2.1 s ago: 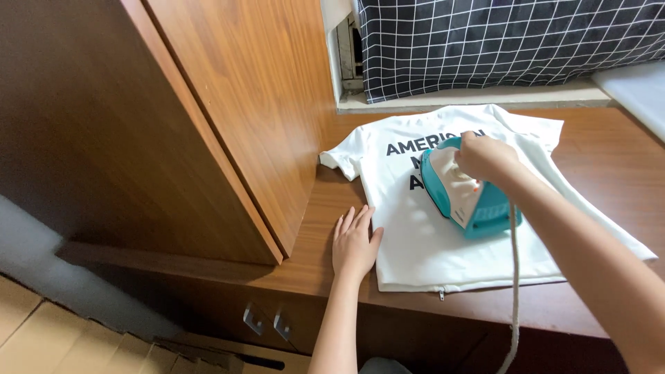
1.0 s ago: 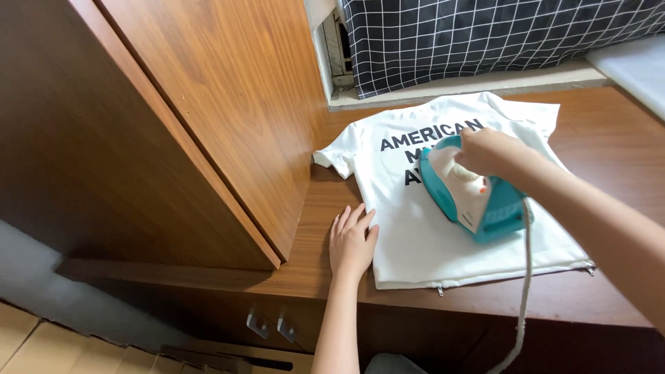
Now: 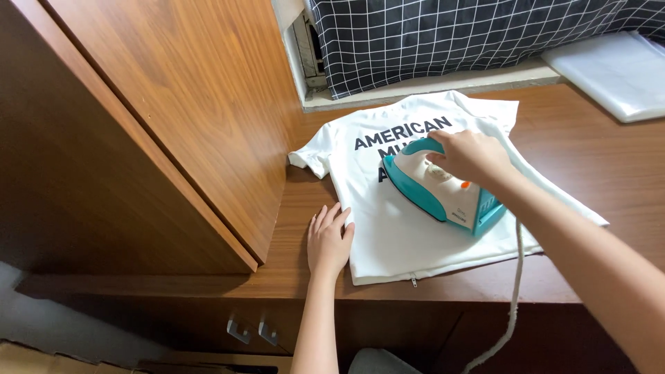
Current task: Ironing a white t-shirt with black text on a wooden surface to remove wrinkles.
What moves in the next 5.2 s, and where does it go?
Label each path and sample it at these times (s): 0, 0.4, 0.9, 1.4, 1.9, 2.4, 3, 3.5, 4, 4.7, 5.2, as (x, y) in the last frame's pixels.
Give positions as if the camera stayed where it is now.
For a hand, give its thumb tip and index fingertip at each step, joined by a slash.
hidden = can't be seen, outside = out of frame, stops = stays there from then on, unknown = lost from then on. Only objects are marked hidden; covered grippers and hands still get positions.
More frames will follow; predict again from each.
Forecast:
teal and white steam iron: (446, 187) (440, 184) (439, 180) (435, 175) (430, 171) (429, 169) (467, 191) (446, 195) (389, 145) (440, 196) (408, 154)
right hand: (430, 158)/(435, 137) (428, 156)/(432, 138) (432, 150)/(438, 138) (427, 149)/(433, 133) (425, 142)/(427, 130) (419, 133)/(431, 127) (468, 153)/(475, 152) (429, 165)/(432, 145) (376, 116)/(385, 117) (418, 163)/(424, 146) (386, 127)/(388, 113)

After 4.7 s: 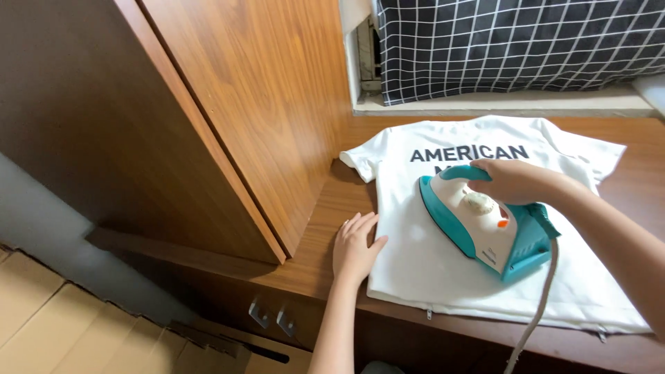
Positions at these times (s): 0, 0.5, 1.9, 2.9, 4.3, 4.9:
teal and white steam iron: (485, 222) (457, 172) (495, 212) (487, 159) (492, 178) (469, 196)
right hand: (466, 184)/(476, 166) (438, 141)/(442, 126) (490, 175)/(507, 154) (494, 118)/(511, 107) (491, 134)/(536, 133) (460, 167)/(453, 164)

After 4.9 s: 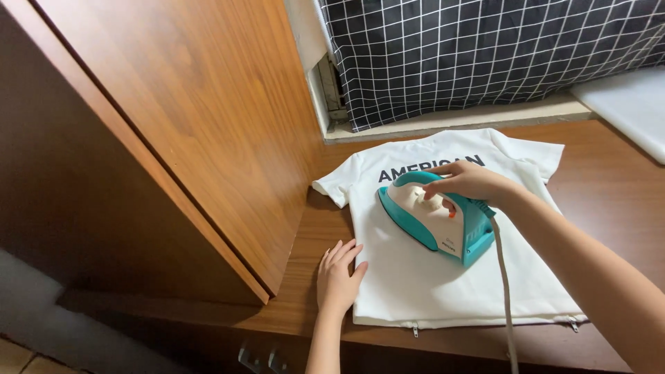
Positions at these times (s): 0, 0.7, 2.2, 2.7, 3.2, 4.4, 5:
teal and white steam iron: (437, 216) (411, 183) (437, 192) (429, 191) (433, 196) (475, 185) (516, 206)
left hand: (365, 263)/(363, 246) (361, 266)/(360, 249) (361, 275)/(372, 277) unknown
right hand: (424, 189)/(419, 186) (396, 165)/(401, 150) (423, 170)/(440, 158) (418, 169)/(432, 159) (421, 174)/(438, 161) (476, 167)/(484, 180) (511, 192)/(518, 202)

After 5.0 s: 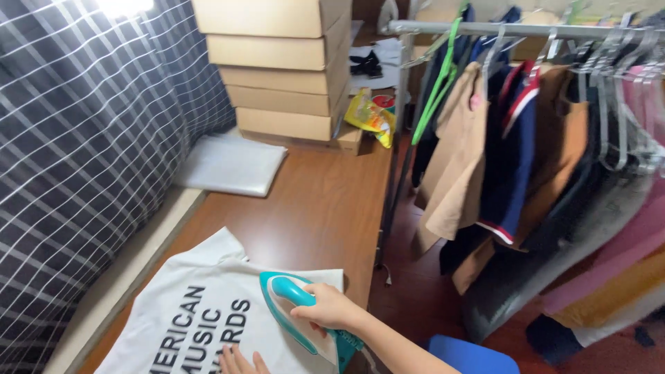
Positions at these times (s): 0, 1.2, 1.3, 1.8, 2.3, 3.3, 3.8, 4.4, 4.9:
teal and white steam iron: (304, 317) outside (253, 372) outside outside outside outside outside outside
left hand: (254, 346)/(229, 338) outside outside outside outside outside outside outside outside
right hand: (295, 315)/(301, 313) outside (232, 364)/(250, 368) outside/(240, 355) (239, 369)/(252, 372) outside outside outside outside

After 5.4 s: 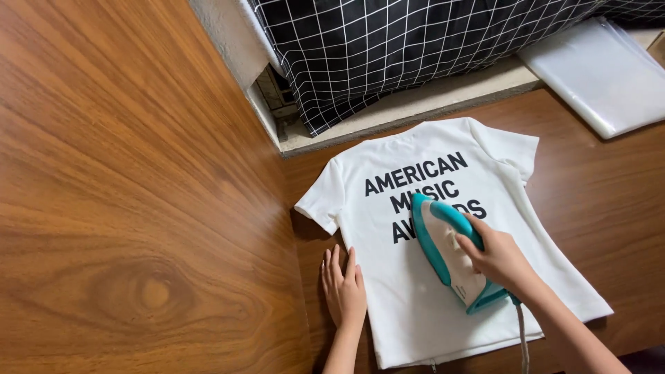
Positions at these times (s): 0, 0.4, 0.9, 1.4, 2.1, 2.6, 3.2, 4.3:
teal and white steam iron: (456, 252) (451, 247) (453, 241) (456, 239) (450, 224) (403, 221) (399, 208) (440, 185)
left hand: (355, 265)/(352, 247) (357, 266)/(358, 250) (365, 269)/(358, 251) stops
right hand: (458, 238)/(458, 219) (452, 238)/(451, 214) (450, 227)/(458, 215) (459, 221)/(471, 211) (453, 203)/(467, 195) (402, 207)/(401, 186) (389, 192)/(388, 170) (439, 169)/(443, 155)

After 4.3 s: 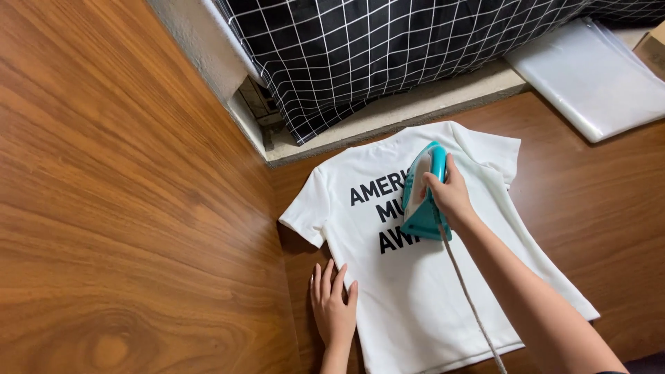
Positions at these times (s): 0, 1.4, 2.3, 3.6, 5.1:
teal and white steam iron: (427, 194) (451, 300) (450, 297) (437, 282) (430, 295)
left hand: (353, 282)/(347, 266) (357, 309)/(349, 287) (356, 308)/(344, 285) (354, 312)/(355, 294) (351, 287)/(346, 280)
right hand: (425, 178)/(429, 163) (442, 285)/(443, 250) (450, 281)/(444, 250) (433, 268)/(436, 236) (425, 287)/(426, 254)

